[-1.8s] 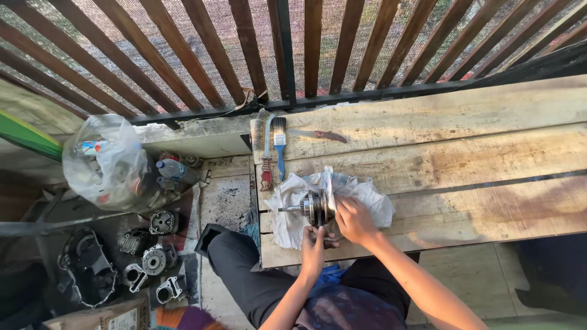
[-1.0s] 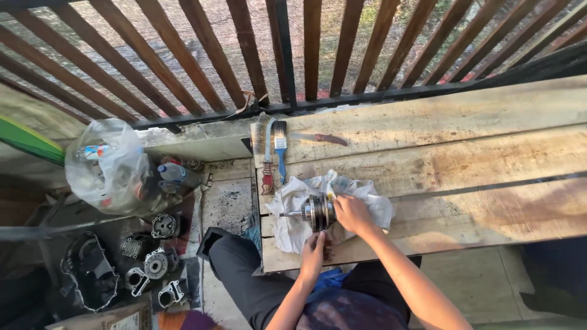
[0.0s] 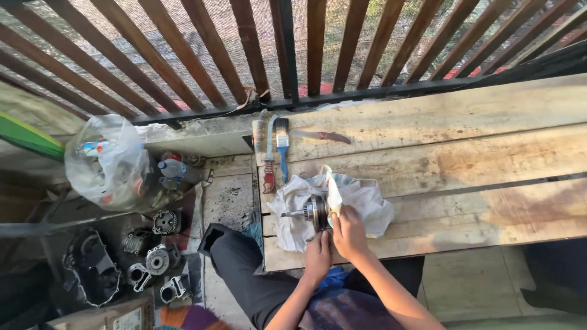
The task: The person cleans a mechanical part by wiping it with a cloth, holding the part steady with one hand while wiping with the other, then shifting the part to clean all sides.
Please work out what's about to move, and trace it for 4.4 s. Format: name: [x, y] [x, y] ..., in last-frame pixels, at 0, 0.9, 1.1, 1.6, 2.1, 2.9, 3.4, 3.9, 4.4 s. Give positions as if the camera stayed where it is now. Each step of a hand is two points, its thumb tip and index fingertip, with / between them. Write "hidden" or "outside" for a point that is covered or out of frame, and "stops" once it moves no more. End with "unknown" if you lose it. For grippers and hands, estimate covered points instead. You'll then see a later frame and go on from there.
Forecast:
right hand: [334, 216]/[333, 214] [349, 185]/[348, 194] [335, 194]/[341, 203] [335, 192]/[340, 196] [338, 188]/[345, 198] [341, 186]/[340, 194] [341, 182]/[340, 197] [335, 187]/[339, 191] [332, 189]/[338, 195]

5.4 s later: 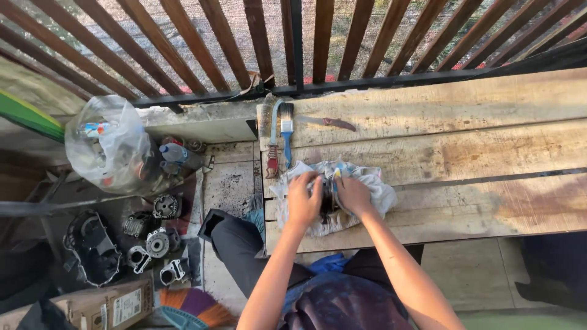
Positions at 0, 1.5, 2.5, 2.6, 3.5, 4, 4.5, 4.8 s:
white cloth with colored print: [336, 183] [337, 180] [334, 179] [336, 178] [370, 193] [344, 177] [345, 186] [349, 187]
right hand: [337, 177]/[341, 188] [346, 166]/[346, 176] [336, 176]/[343, 185] [344, 170]/[346, 181] [445, 185]/[435, 176] [338, 183]/[344, 189] [353, 198]/[349, 180] [384, 183]/[374, 183]

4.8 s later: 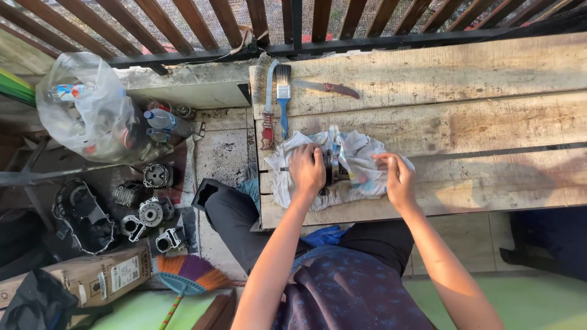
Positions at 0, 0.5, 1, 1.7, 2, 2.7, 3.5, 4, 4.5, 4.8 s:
metal crankshaft assembly: [327, 167] [327, 168] [329, 171] [330, 169] [328, 167] [322, 171] [323, 165] [323, 159] stops
white cloth with colored print: [352, 162] [346, 159] [358, 154] [351, 184] [351, 184] [344, 188] [341, 190] [338, 187] stops
left hand: [318, 150]/[319, 151] [319, 150]/[319, 150] [321, 152]/[320, 151] [320, 152]/[320, 150] [321, 152]/[319, 150] [301, 170]/[295, 157] [300, 171]/[295, 169] [302, 174]/[297, 167] [301, 171]/[299, 159] [302, 173]/[297, 161]
right hand: [390, 159]/[378, 159] [353, 170]/[350, 165] [389, 139]/[380, 134] [352, 173]/[352, 165] [351, 182]/[351, 172] [359, 175]/[359, 170] [347, 173]/[354, 167] [345, 169]/[352, 162] stops

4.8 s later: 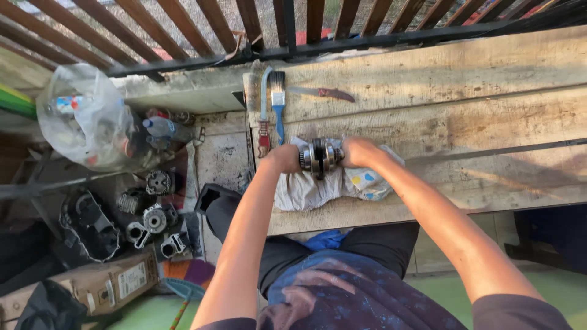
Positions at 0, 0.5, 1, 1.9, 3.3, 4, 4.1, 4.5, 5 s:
metal crankshaft assembly: [318, 157] [320, 166] [320, 169] [318, 169] [323, 165] [322, 168] [322, 171] [324, 167] [319, 166]
white cloth with colored print: [335, 183] [341, 186] [348, 175] [340, 180] [346, 174] [348, 180] [348, 183] [347, 181] [344, 179]
left hand: [300, 175]/[294, 162] [300, 174]/[293, 167] [295, 175]/[295, 175] [296, 173]/[293, 172] [288, 175]/[296, 161] [299, 178]/[294, 172] [300, 185]/[296, 181] [295, 176]/[297, 158] [298, 173]/[301, 156]
right hand: [341, 166]/[348, 158] [342, 168]/[350, 158] [356, 174]/[353, 162] [340, 178]/[345, 171] [361, 169]/[361, 151] [355, 174]/[359, 166] [355, 175]/[358, 168] [352, 170]/[354, 165] [348, 171]/[353, 164]

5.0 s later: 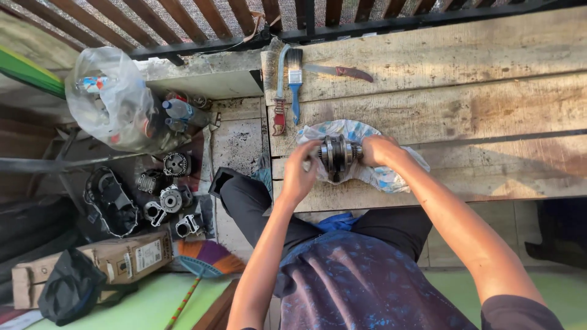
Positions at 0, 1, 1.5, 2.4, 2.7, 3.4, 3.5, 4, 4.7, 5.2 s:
left hand: [315, 161]/[319, 143] [308, 170]/[316, 150] [309, 170]/[314, 157] [306, 165]/[306, 157] [308, 170]/[304, 162] [304, 175]/[308, 159] [304, 175]/[311, 157] [309, 168]/[312, 158] [307, 168]/[313, 156] [300, 169]/[307, 151]
right hand: [366, 160]/[371, 153] [370, 164]/[374, 157] [372, 163]/[376, 157] [373, 150]/[369, 143] [386, 156]/[375, 143] [383, 160]/[374, 147] [382, 161]/[371, 148] [370, 161]/[367, 150] [377, 162]/[371, 160] [396, 164]/[393, 157]

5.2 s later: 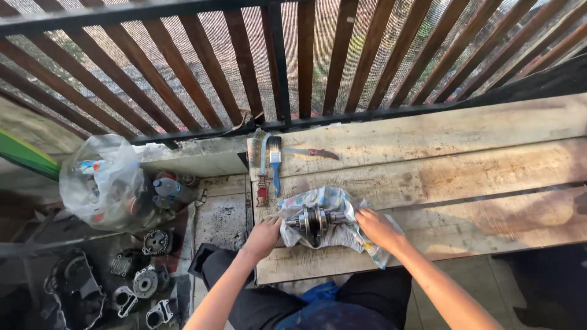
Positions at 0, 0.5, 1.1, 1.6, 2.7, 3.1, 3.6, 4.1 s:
left hand: [277, 234]/[282, 217] [286, 235]/[290, 223] [282, 243]/[283, 228] [286, 234]/[289, 221] [289, 239]/[289, 230] [278, 240]/[284, 225] [293, 247]/[291, 222] [289, 242]/[289, 228]
right hand: [361, 226]/[358, 220] [346, 224]/[337, 210] [355, 225]/[346, 213] [346, 224]/[337, 207] [342, 227]/[338, 214] [368, 221]/[365, 214] [343, 236]/[342, 218] [339, 227]/[337, 216]

